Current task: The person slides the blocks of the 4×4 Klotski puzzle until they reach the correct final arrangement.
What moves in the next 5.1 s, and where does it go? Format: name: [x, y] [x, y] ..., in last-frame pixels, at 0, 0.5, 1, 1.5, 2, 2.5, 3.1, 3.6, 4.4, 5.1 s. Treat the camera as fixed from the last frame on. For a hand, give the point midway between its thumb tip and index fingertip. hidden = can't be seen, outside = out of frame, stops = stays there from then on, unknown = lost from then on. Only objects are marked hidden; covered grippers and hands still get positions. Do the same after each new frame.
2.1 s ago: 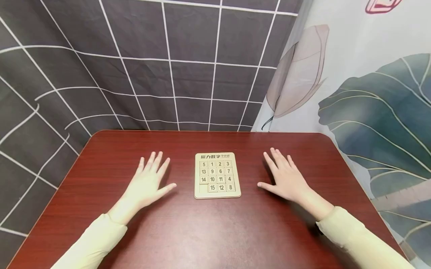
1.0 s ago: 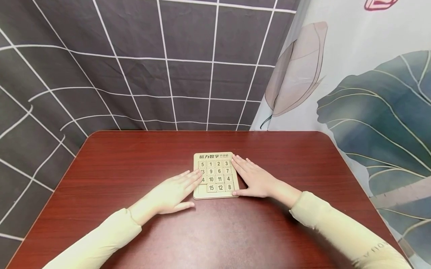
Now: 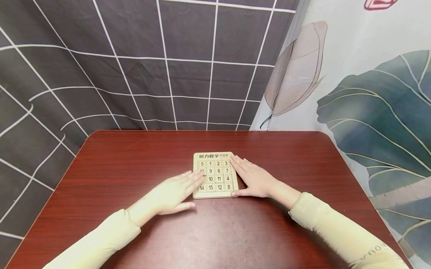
wooden tile number 13: [202, 171] [202, 171] [202, 179] [202, 180] [202, 180] [202, 180] [202, 180] [202, 180] hidden hidden
left hand: [202, 194] [201, 185] [202, 192] [200, 193] [196, 179] [207, 182] [205, 183] [200, 183] [210, 188] [217, 185]

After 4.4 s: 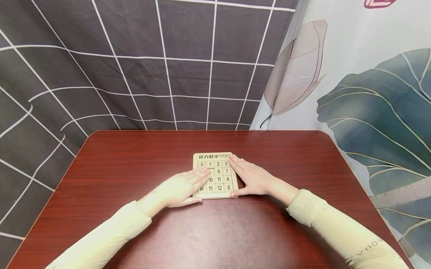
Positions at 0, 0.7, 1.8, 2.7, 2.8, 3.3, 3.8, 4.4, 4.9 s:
left hand: [210, 188] [217, 185] [227, 183] [217, 184] [217, 184] [217, 187] [225, 178] [228, 176] [227, 180]

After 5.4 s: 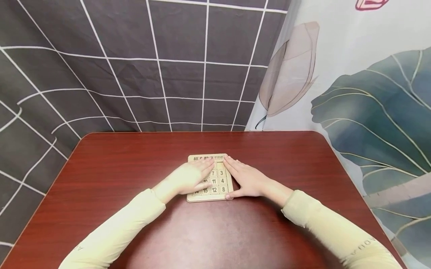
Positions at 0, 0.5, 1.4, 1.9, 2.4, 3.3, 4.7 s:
wooden tile number 2: [213, 165] [220, 165] stops
wooden tile number 5: hidden hidden hidden hidden [197, 166] [205, 166] [206, 166]
left hand: [215, 174] [222, 175] [213, 176] [218, 176] [199, 177] [203, 178] [197, 195]

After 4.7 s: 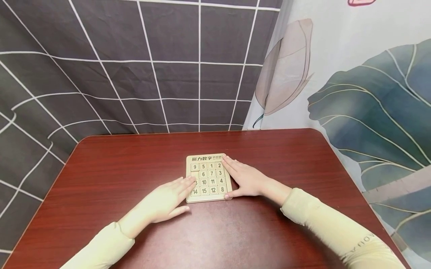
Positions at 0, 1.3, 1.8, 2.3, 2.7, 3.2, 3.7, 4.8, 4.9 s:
wooden tile number 14: [195, 191] [195, 191] [194, 186] [195, 183] stops
wooden tile number 15: [204, 191] [204, 191] [204, 191] [204, 191] [204, 190] [194, 191] hidden hidden hidden
wooden tile number 12: [213, 190] [213, 190] [213, 190] [213, 190] [213, 190] [213, 190] [213, 190] [204, 190] hidden
left hand: [195, 196] [194, 192] [196, 199] [198, 199] [201, 206] [192, 207] [206, 207] [209, 206] [215, 206]

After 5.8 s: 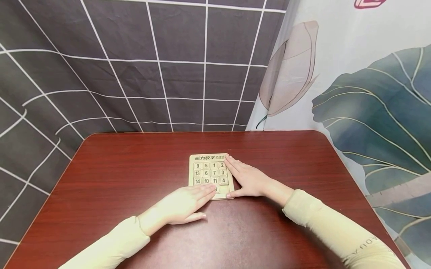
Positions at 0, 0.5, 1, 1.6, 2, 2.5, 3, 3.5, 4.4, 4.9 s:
wooden tile number 4: [224, 180] [223, 180] [223, 184] [225, 189] stops
left hand: [214, 205] [220, 194] [221, 198] [221, 192] [222, 185] [222, 194] [221, 178] [221, 177] [215, 175] [222, 176]

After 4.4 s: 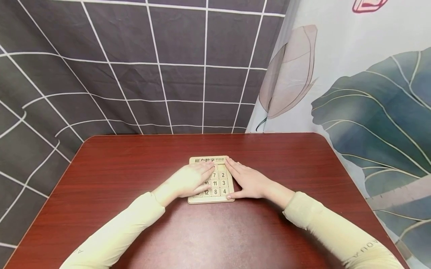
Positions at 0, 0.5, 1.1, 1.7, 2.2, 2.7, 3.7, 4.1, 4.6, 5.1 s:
left hand: [215, 178] [222, 178] [209, 179] [217, 178] [199, 180] [203, 179] [196, 188] [197, 180] [195, 195] [195, 195]

